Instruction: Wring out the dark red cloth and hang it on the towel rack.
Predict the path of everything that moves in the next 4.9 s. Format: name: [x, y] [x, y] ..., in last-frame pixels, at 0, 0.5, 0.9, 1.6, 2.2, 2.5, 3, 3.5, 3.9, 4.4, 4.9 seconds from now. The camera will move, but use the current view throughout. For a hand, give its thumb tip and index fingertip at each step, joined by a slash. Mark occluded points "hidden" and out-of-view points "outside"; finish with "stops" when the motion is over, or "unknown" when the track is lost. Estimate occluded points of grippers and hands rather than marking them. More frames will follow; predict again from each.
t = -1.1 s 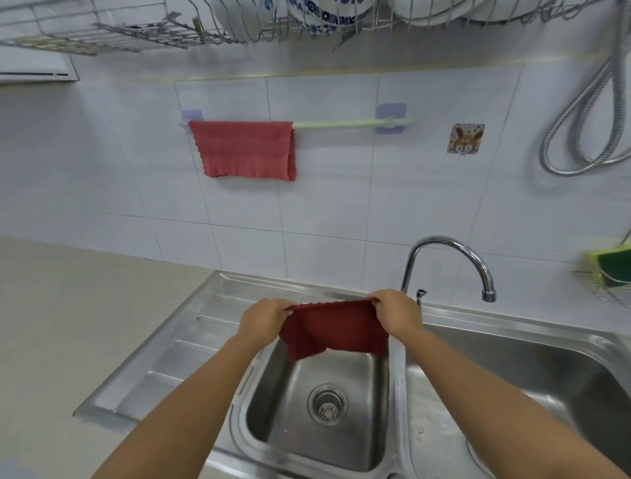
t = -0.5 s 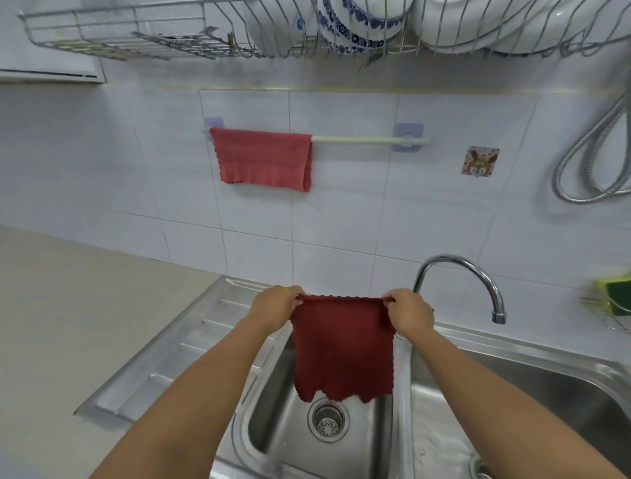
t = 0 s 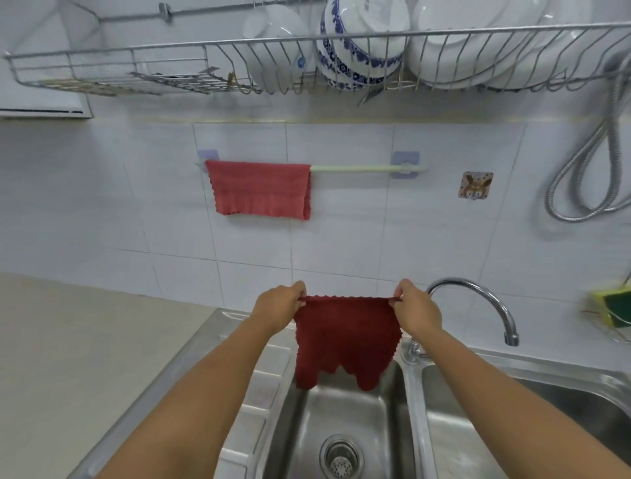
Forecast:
dark red cloth: [346, 339] [338, 301] [345, 207] [345, 203] [346, 195] [346, 193] [347, 192] [345, 185] [344, 182] stops
left hand: [303, 298]/[300, 295] [300, 250]/[288, 256] [307, 154]/[304, 161] [322, 157]/[314, 168] [316, 162]/[315, 166] [303, 166]/[299, 165] [302, 173]/[297, 177] [296, 152]/[291, 153] [309, 167]/[309, 163] [317, 172]/[310, 153] [315, 174]/[309, 154]
right hand: [393, 299]/[396, 300] [380, 260]/[387, 261] [390, 155]/[389, 157] [380, 158]/[387, 158] [374, 160]/[388, 170] [386, 163]/[391, 166] [380, 169]/[393, 170] [409, 181]/[404, 172] [379, 164]/[383, 170] [373, 171]/[384, 166] [367, 174]/[380, 167]

